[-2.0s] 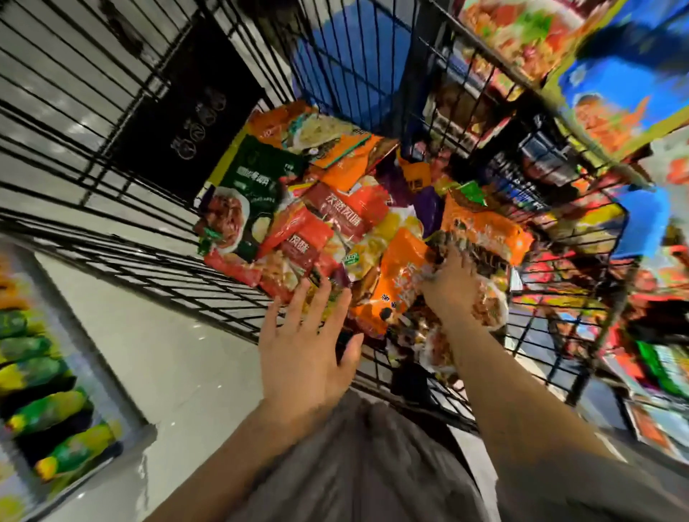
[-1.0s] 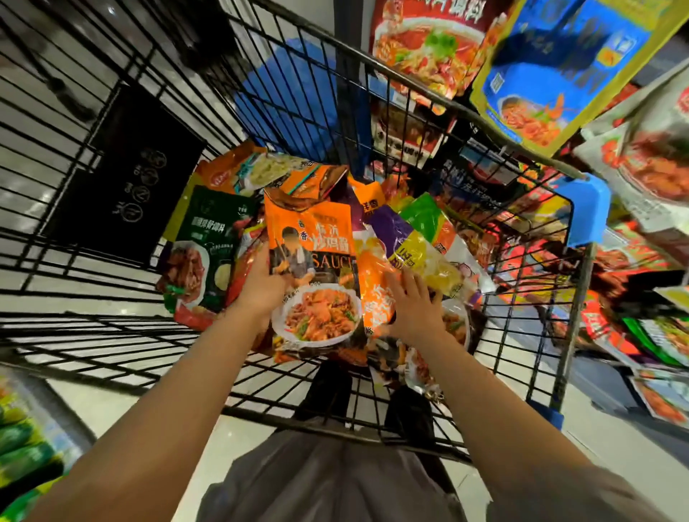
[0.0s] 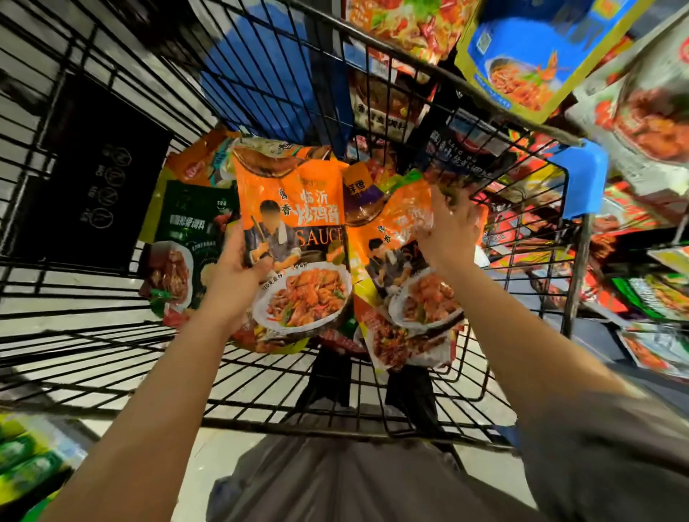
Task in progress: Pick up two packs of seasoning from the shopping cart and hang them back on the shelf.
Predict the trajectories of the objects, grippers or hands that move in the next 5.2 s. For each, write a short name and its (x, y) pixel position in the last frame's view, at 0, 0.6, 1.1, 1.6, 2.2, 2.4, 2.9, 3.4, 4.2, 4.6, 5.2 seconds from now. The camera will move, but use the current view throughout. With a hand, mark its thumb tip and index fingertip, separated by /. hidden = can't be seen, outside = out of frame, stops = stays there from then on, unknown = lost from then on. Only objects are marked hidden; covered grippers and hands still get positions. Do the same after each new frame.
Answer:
orange chicken sauce packet: (294, 248) (311, 263) (288, 248) (293, 269) (312, 259) (325, 258) (309, 264) (360, 4) hidden hidden hidden
orange chicken sauce packet: (409, 264) (420, 253) (324, 261) (313, 261) (327, 256) (339, 259) (327, 328) hidden hidden hidden hidden
purple and yellow seasoning packet: (368, 274) (368, 274) (368, 274) (406, 261) (434, 278) (502, 255) (493, 340) hidden hidden hidden hidden
left hand: (267, 261)/(259, 217) (286, 264)/(282, 243) (292, 226)/(288, 225) (284, 264)/(271, 236) (296, 258)/(285, 225) (308, 253)/(283, 224) (342, 282)/(359, 244) (428, 122)/outside unknown
right hand: (418, 225)/(438, 187) (398, 283)/(412, 235) (308, 278)/(321, 234) (403, 268)/(430, 231) (468, 258)/(460, 234) (546, 243)/(528, 204) (516, 330)/(579, 239) outside unknown

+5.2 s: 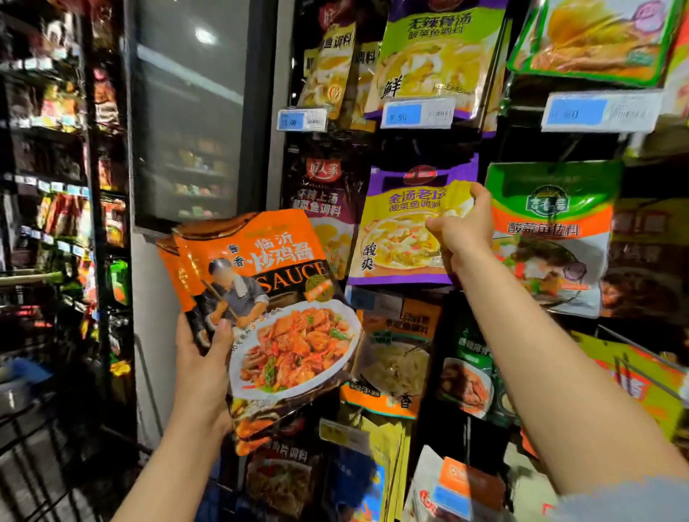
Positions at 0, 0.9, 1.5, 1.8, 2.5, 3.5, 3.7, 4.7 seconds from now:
orange chicken sauce packet: (242, 336) (310, 385) (295, 462) (334, 468) (448, 498) outside outside outside
orange chicken sauce packet: (274, 314) (353, 371) (378, 476) (451, 517) outside outside outside outside
left hand: (223, 315)/(182, 299) (307, 372)/(287, 337) (278, 448)/(270, 414) (313, 448)/(301, 408) (409, 456)/(376, 407) outside outside outside
right hand: (423, 220)/(468, 184) (383, 388)/(415, 329) (434, 485)/(456, 436) outside/(545, 485) outside outside outside outside

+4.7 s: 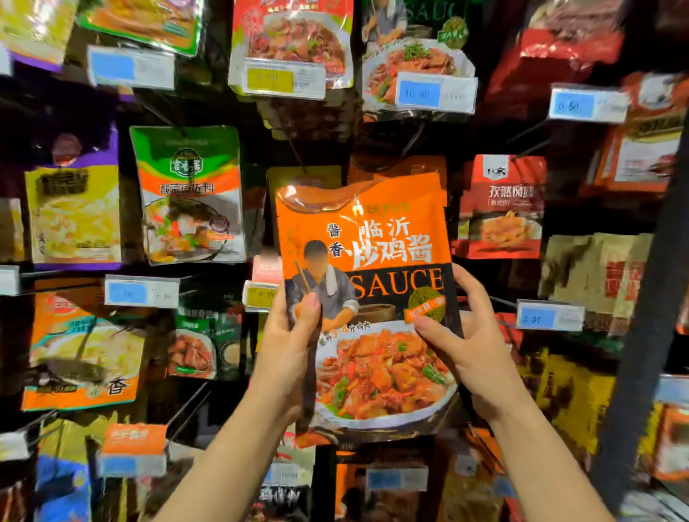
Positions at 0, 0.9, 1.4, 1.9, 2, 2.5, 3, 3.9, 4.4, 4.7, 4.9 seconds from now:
orange chicken sauce packet: (371, 310) (413, 218) (397, 228) (391, 225) (391, 225) hidden hidden hidden hidden hidden hidden
left hand: (325, 293)/(320, 266) (312, 279)/(306, 252) (311, 279)/(307, 249) (309, 282)/(306, 245) (296, 294)/(291, 247) outside unknown
right hand: (410, 322)/(434, 264) (454, 226)/(480, 196) (426, 225)/(449, 200) (420, 236)/(450, 205) (395, 251)/(410, 220) outside outside outside outside outside outside

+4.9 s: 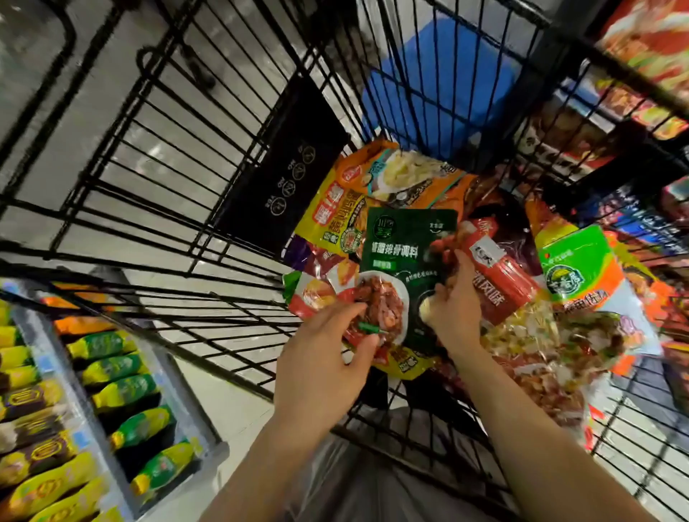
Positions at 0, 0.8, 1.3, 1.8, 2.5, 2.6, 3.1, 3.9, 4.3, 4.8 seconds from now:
dark green sparerib seasoning packet: (401, 278) (485, 302) (395, 235) (321, 234) (430, 258) (424, 232) (304, 202) (261, 200) (294, 206) (312, 196)
orange and teal fish seasoning packet: (401, 175) (401, 175) (401, 175) (405, 172) (465, 254) (457, 272) (360, 252) (321, 259) (338, 263) (346, 253)
yellow braised chicken sauce packet: (339, 219) (339, 219) (339, 219) (339, 219) (339, 219) (339, 219) (339, 219) (379, 197) (500, 249) (515, 250)
left hand: (373, 329)/(368, 302) (446, 299)/(440, 291) (359, 247)/(344, 198) (300, 236)/(288, 198) (425, 246)/(416, 226) (444, 276)/(423, 239) (329, 252)/(321, 213) (293, 257)/(282, 219) (313, 260)/(312, 223) (322, 254)/(320, 212)
right hand: (438, 289)/(454, 251) (531, 318)/(533, 288) (445, 244)/(447, 215) (443, 202)/(434, 202) (450, 329)/(442, 312) (437, 343)/(425, 330) (477, 248)/(477, 232) (439, 208)/(436, 197) (560, 290)/(555, 289) (465, 287)/(482, 257)

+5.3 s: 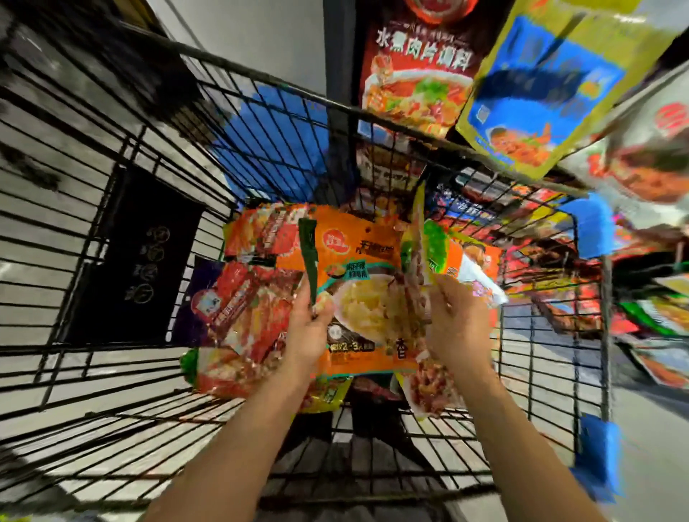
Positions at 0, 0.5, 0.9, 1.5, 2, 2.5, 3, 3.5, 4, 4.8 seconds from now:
dark green sparerib seasoning packet: (309, 258) (307, 269) (313, 262) (361, 271) outside hidden hidden hidden hidden hidden
orange and teal fish seasoning packet: (361, 293) (327, 296) (376, 315) (570, 389) hidden hidden hidden hidden hidden outside
yellow braised chicken sauce packet: (418, 269) (377, 303) (384, 303) (492, 373) hidden hidden hidden hidden hidden outside
left hand: (329, 303)/(316, 274) (347, 309)/(321, 286) (343, 313)/(329, 276) (397, 325)/(394, 290) outside unknown
right hand: (434, 285)/(424, 287) (374, 341)/(358, 297) (394, 312)/(419, 291) (500, 393)/(518, 299) outside unknown

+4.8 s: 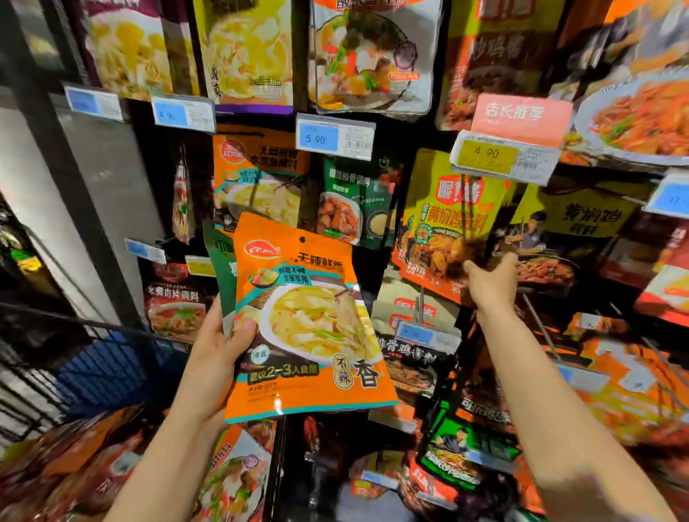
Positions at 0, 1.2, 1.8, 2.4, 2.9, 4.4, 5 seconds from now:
dark green sparerib seasoning packet: (223, 271) (83, 338) (84, 274) (83, 280) (89, 284) (274, 290) (330, 239)
orange and teal fish seasoning packet: (305, 317) (213, 265) (209, 203) (210, 217) (217, 197) (229, 186) (229, 186)
left hand: (259, 320)/(260, 283) (49, 323)/(72, 300) (60, 259)/(77, 243) (54, 263)/(72, 245) (57, 266)/(74, 248) (243, 296)/(240, 277) (234, 286)/(222, 255)
right hand: (466, 260)/(496, 252) (226, 266)/(263, 213) (215, 210)/(246, 163) (224, 223)/(251, 177) (228, 199)/(254, 159) (298, 309)/(313, 252) (347, 270)/(372, 226)

